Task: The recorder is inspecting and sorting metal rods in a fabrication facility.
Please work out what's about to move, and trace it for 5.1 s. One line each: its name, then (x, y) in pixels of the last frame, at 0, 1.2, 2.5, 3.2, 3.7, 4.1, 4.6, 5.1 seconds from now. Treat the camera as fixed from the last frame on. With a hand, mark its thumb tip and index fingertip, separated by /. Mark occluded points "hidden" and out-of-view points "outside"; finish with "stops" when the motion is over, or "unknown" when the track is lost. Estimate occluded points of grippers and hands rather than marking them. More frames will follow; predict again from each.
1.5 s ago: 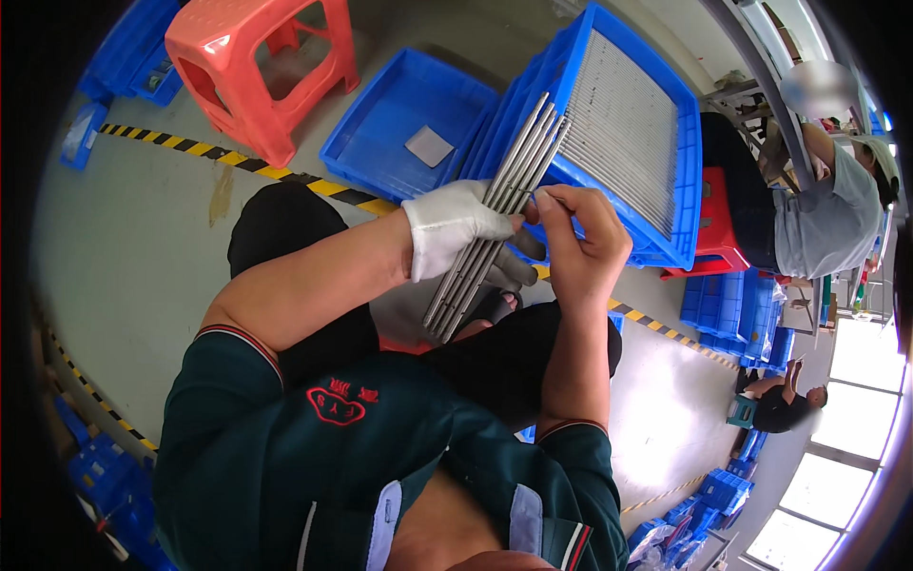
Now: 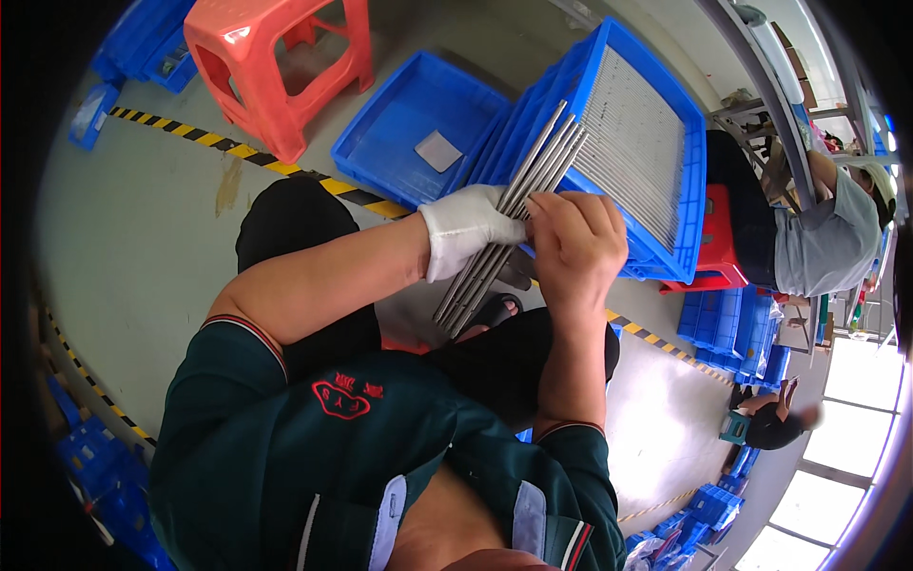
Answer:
bundle of metal rods: (511, 218) (506, 231) (503, 212) (474, 173) stops
left hand: (536, 227)/(544, 218) (533, 233)/(548, 228) (528, 207)/(538, 207) (490, 142)/(510, 153) (501, 157)/(512, 156) (499, 150)/(513, 158) (499, 152)/(509, 160) (497, 155)/(505, 158)
right hand: (546, 206)/(547, 201) (540, 208)/(544, 202) (569, 202)/(576, 197) (517, 197)/(520, 191) (507, 197)/(512, 192) (507, 195)/(513, 193) (504, 196)/(509, 195) (500, 202)/(502, 197)

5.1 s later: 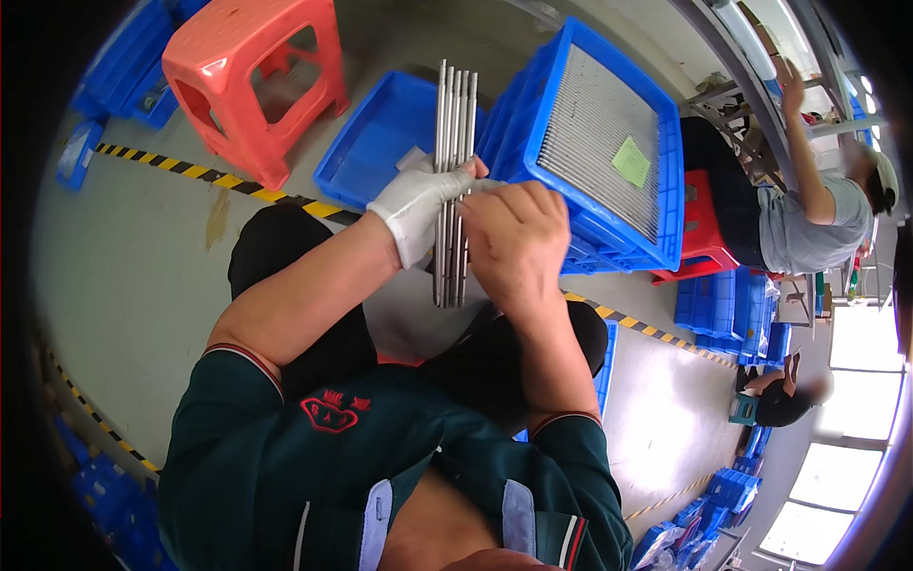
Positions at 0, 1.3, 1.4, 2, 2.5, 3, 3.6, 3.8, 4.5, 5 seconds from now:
bundle of metal rods: (454, 183) (461, 190) (461, 190) (461, 190) (461, 197) (460, 195) (428, 158) (429, 158) (431, 156) (435, 153)
left hand: (474, 164)/(482, 167) (474, 161)/(493, 167) (473, 161)/(492, 167) (472, 163)/(493, 169) (475, 159)/(492, 172) (465, 153)/(483, 165) (441, 123)/(453, 122) (444, 128)/(457, 125) (457, 134)/(464, 130) (460, 136)/(466, 130)

